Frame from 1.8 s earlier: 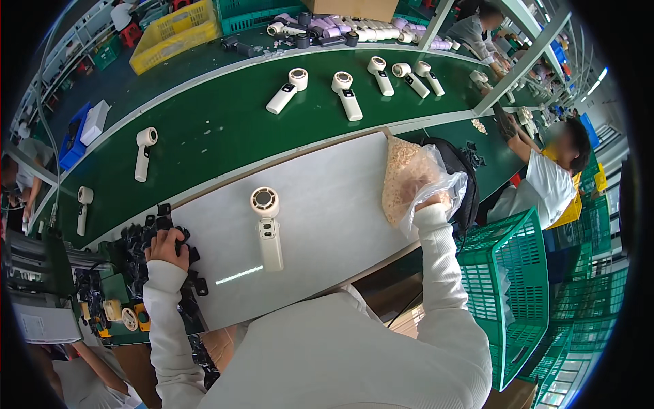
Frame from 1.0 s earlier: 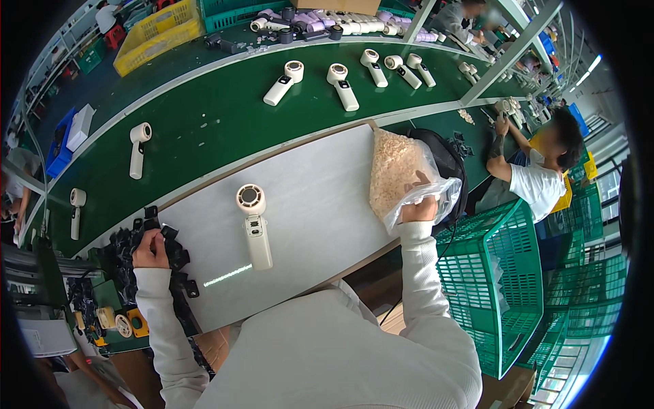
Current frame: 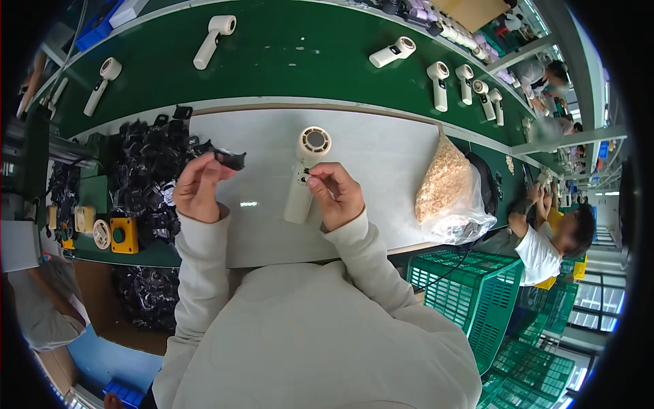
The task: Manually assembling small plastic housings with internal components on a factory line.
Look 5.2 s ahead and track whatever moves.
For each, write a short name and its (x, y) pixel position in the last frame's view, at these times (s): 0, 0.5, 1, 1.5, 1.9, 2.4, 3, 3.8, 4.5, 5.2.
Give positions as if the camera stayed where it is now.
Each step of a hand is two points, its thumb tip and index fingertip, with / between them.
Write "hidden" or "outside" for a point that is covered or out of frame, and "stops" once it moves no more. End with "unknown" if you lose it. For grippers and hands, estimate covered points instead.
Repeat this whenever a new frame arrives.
white handheld fan: (306, 174) (306, 174) (306, 174) (303, 172) (303, 171) (305, 169) (304, 170) (304, 170) (317, 151) (323, 124)
black plastic cover: (229, 160) (286, 171) (306, 163) (303, 165) (306, 166) (309, 165) (310, 159) (308, 168) (316, 152) (321, 137)
left hand: (210, 170)/(210, 156) (274, 177)/(276, 164) (295, 176)/(293, 166) (294, 173)/(293, 161) (295, 172)/(296, 159) (297, 177)/(297, 162) (296, 173)/(295, 164) (290, 168)/(288, 157) (306, 165)/(307, 141) (311, 132)/(311, 125)
right hand: (314, 184)/(311, 181) (308, 180)/(308, 174) (314, 171)/(314, 169) (317, 172)/(320, 174) (320, 171)/(323, 165) (310, 178)/(313, 168) (314, 169)/(315, 166) (316, 175)/(315, 176) (324, 163)/(326, 145) (318, 137)/(325, 117)

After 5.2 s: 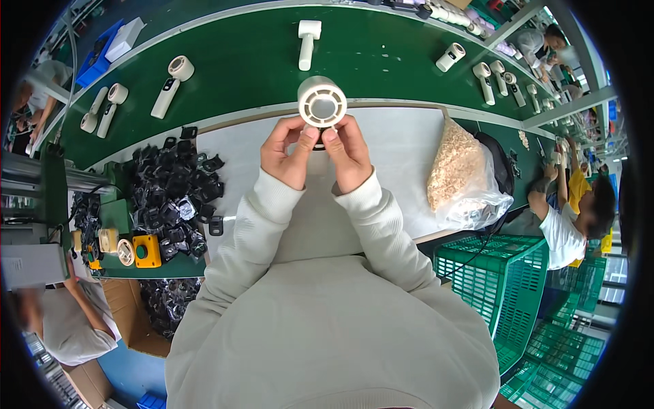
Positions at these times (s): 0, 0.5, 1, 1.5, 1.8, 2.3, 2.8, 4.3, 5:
white handheld fan: (321, 128) (312, 146) (311, 151) (317, 154) (320, 152) (292, 61) (389, 46) stops
white handheld fan: (94, 109) (94, 109) (94, 109) (94, 109) (94, 109) (94, 109) (118, 94) (265, 171) (259, 168)
black plastic cover: (319, 141) (314, 148) (312, 154) (318, 159) (321, 153) (291, 58) (390, 44) stops
left hand: (313, 136)/(313, 129) (300, 130)/(298, 113) (309, 141)/(291, 110) (297, 136)/(294, 109) (296, 135)/(303, 112) (287, 140)/(269, 106) (136, 93)/(123, 90) (242, 148)/(262, 145) (161, 173)/(169, 161)
right hand: (320, 140)/(325, 120) (316, 160)/(318, 134) (316, 170)/(315, 143) (319, 172)/(319, 144) (322, 167)/(324, 139) (296, 69)/(301, 59) (401, 132)/(389, 109) (458, 196)/(460, 191) (334, 179)/(329, 175)

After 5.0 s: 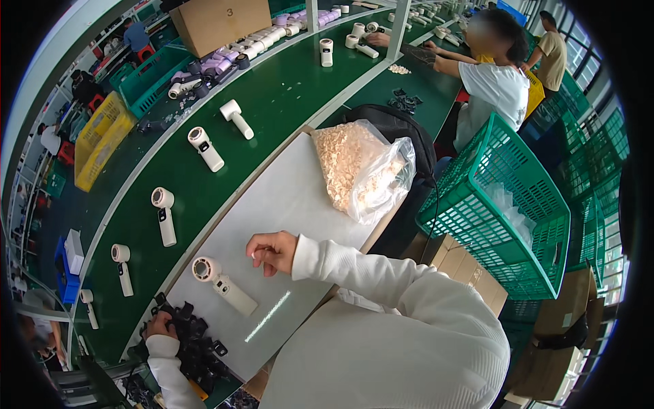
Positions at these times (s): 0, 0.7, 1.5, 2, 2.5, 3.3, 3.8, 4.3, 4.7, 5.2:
white handheld fan: (223, 285) (223, 285) (223, 285) (223, 285) (223, 285) (211, 280) (210, 270) (221, 264) (222, 242) (222, 240)
black plastic cover: hidden hidden (206, 305) (203, 303) (200, 296) (209, 281) (214, 274) (218, 266) (219, 244) (219, 242)
left hand: (170, 330)/(168, 319) (162, 326)/(159, 319) (216, 311)/(208, 307) (217, 304)/(202, 296) (212, 299)/(200, 292) (219, 290)/(210, 276) (212, 280)/(205, 269) (208, 280)/(212, 264) (218, 273)/(217, 261) (223, 271)/(218, 259)
right hand: (262, 259)/(254, 260) (237, 292)/(234, 294) (232, 291)/(225, 290) (224, 290)/(216, 289) (224, 287)/(223, 285) (223, 281)/(213, 269) (220, 275)/(209, 262) (230, 272)/(215, 255) (231, 251)/(220, 230) (231, 249)/(220, 229)

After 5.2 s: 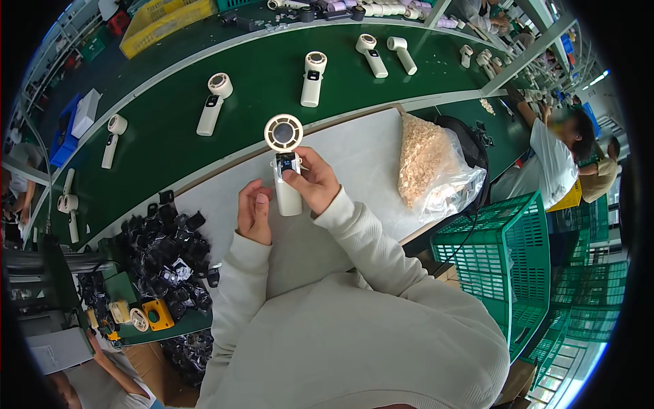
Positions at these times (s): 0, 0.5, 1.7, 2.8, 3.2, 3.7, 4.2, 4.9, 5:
white handheld fan: (286, 164) (283, 151) (288, 83) stops
white handheld fan: (67, 191) (67, 191) (79, 179) (97, 106) (226, 187) (231, 219) stops
black plastic cover: (287, 165) (284, 151) (288, 80) stops
left hand: (263, 197)/(261, 182) (265, 196)/(261, 180) (80, 186)/(71, 189) (91, 124)/(91, 112) (200, 180)/(210, 179) (169, 239)/(170, 229) (168, 235)/(165, 230) (217, 232)/(213, 225) (216, 232)/(210, 224)
right hand: (288, 178)/(286, 152) (284, 164)/(284, 140) (471, 211)/(468, 210) (413, 189)/(416, 185) (431, 198)/(426, 194) (281, 216)/(276, 216) (226, 224)/(224, 221) (228, 220)/(232, 221) (228, 218)/(233, 218)

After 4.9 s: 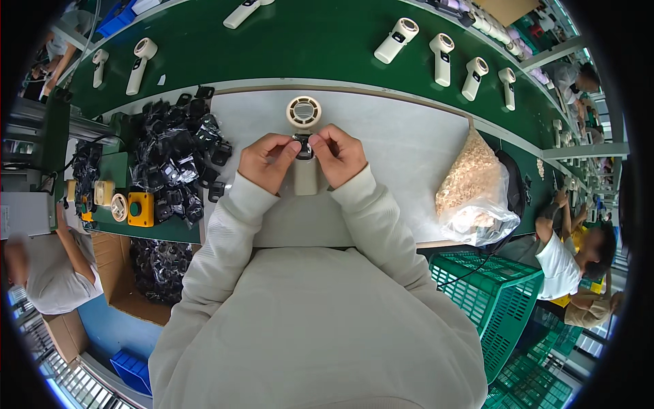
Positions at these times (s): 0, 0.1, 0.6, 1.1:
white handheld fan: (305, 145) (305, 145) (317, 136) (333, 114)
black plastic cover: (304, 146) (305, 147) (314, 135) hidden
left hand: (297, 152)/(296, 142) (293, 150)/(291, 139) (305, 143)/(302, 126) (307, 131)/(308, 109)
right hand: (315, 145)/(319, 148) (315, 143)/(320, 146) (322, 146)/(315, 127) (328, 129)/(326, 106)

